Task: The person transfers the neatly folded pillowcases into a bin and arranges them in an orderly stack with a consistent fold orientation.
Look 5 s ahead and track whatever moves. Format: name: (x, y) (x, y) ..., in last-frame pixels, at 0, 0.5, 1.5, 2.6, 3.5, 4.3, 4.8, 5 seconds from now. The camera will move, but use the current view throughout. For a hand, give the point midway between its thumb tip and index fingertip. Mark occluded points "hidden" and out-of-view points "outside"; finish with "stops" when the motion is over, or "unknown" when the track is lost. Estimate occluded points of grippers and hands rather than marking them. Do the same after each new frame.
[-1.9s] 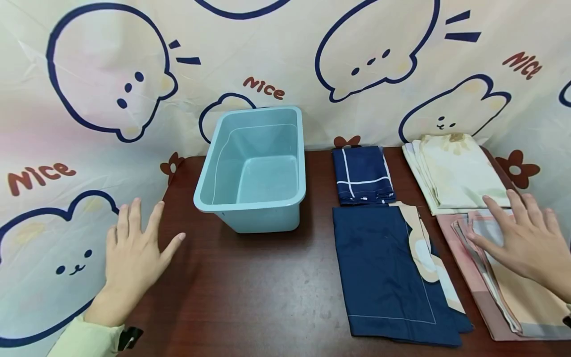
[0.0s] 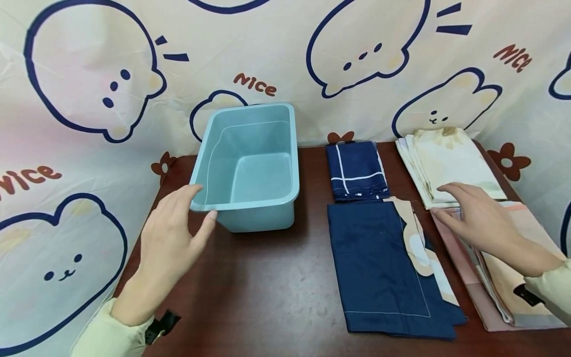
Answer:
left hand: (203, 200) (229, 197) (274, 196) (334, 235) (329, 226) (342, 236) (346, 239) (348, 238)
right hand: (430, 201) (422, 203) (413, 204) (405, 213) (406, 218) (404, 223) (405, 234) (405, 233)

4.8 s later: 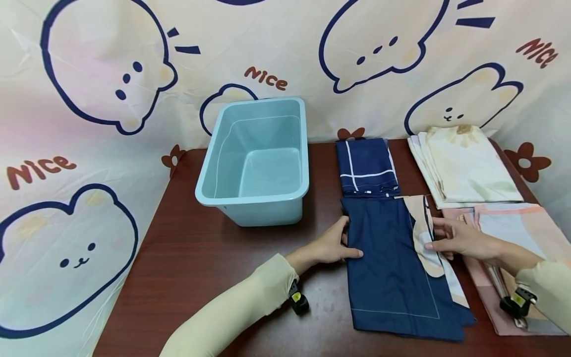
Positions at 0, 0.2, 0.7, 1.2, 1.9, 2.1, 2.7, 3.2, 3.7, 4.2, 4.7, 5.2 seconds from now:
navy pillowcase with peach and white print: (401, 263) (401, 262) (401, 263) (407, 265) (404, 249) (401, 242) (399, 230) (398, 223) (397, 216) (396, 207) (393, 197) (388, 188)
left hand: (354, 237) (356, 236) (355, 236) (360, 237) (363, 224) (361, 218) (357, 206) (356, 197) (354, 189) (355, 179) (350, 169) (344, 159)
right hand: (415, 233) (415, 232) (422, 248) (433, 249) (436, 234) (432, 228) (433, 219) (433, 212) (426, 202) (428, 193) (424, 182) (418, 170)

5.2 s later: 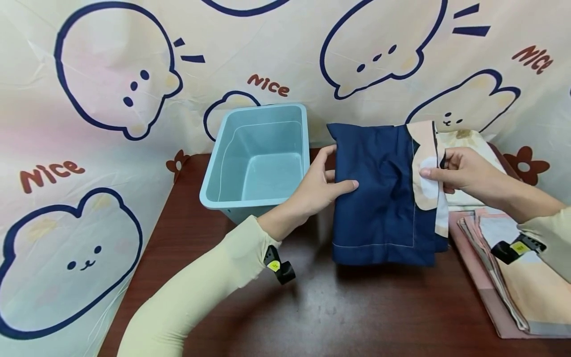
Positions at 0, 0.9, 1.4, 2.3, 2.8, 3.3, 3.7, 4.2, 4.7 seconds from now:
navy pillowcase with peach and white print: (388, 191) (378, 177) (364, 169) (341, 164) (326, 163) (317, 161) (301, 158) (283, 150) (268, 146)
left hand: (345, 164) (331, 146) (317, 135) (291, 128) (277, 126) (268, 124) (251, 120) (234, 112) (219, 107)
right hand: (418, 173) (407, 155) (396, 145) (371, 140) (357, 138) (348, 137) (333, 132) (315, 124) (297, 118)

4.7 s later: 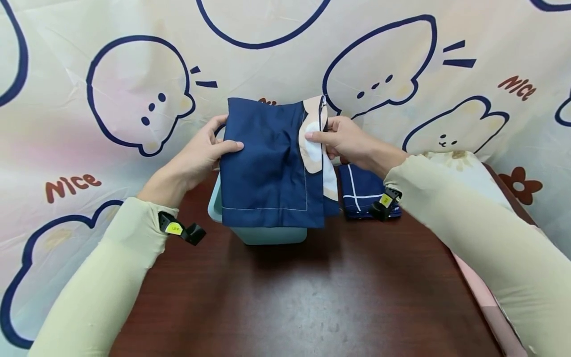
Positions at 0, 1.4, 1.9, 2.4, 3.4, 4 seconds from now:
navy pillowcase with peach and white print: (276, 163) (255, 146) (255, 162) (259, 171) (265, 177) (266, 181)
left hand: (232, 127) (216, 113) (222, 130) (232, 140) (236, 156) (238, 160)
right hand: (303, 138) (279, 127) (278, 147) (281, 155) (277, 154) (270, 158)

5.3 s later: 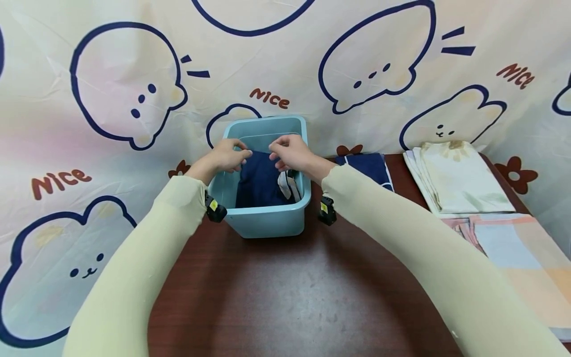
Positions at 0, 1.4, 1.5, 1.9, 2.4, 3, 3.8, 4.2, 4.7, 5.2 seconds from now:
left hand: (244, 151) (283, 148) (289, 149) (308, 152) (327, 163) (352, 180) (365, 196) (358, 196) (351, 191) (346, 187)
right hand: (264, 147) (300, 163) (304, 163) (321, 167) (338, 170) (353, 180) (369, 187) (373, 187) (379, 182) (383, 176)

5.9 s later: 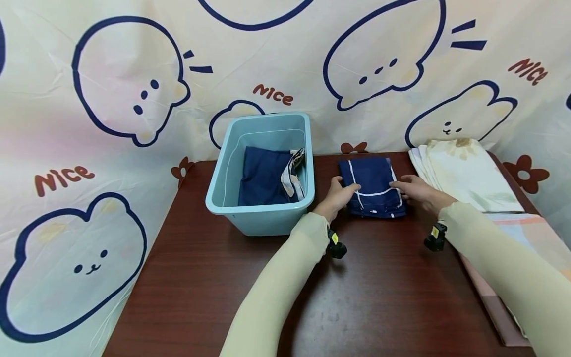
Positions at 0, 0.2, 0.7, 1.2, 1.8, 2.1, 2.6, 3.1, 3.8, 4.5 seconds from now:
navy pillowcase with white stripes: (372, 186) (374, 191) (375, 195) (376, 194) (381, 194) (382, 194) (386, 194) (390, 195) (392, 194) (394, 192)
left hand: (344, 181) (343, 185) (348, 191) (349, 190) (352, 192) (353, 191) (355, 189) (358, 190) (360, 189) (361, 186)
right hand: (391, 180) (388, 186) (385, 192) (390, 187) (392, 189) (393, 188) (399, 187) (406, 186) (406, 185) (409, 181)

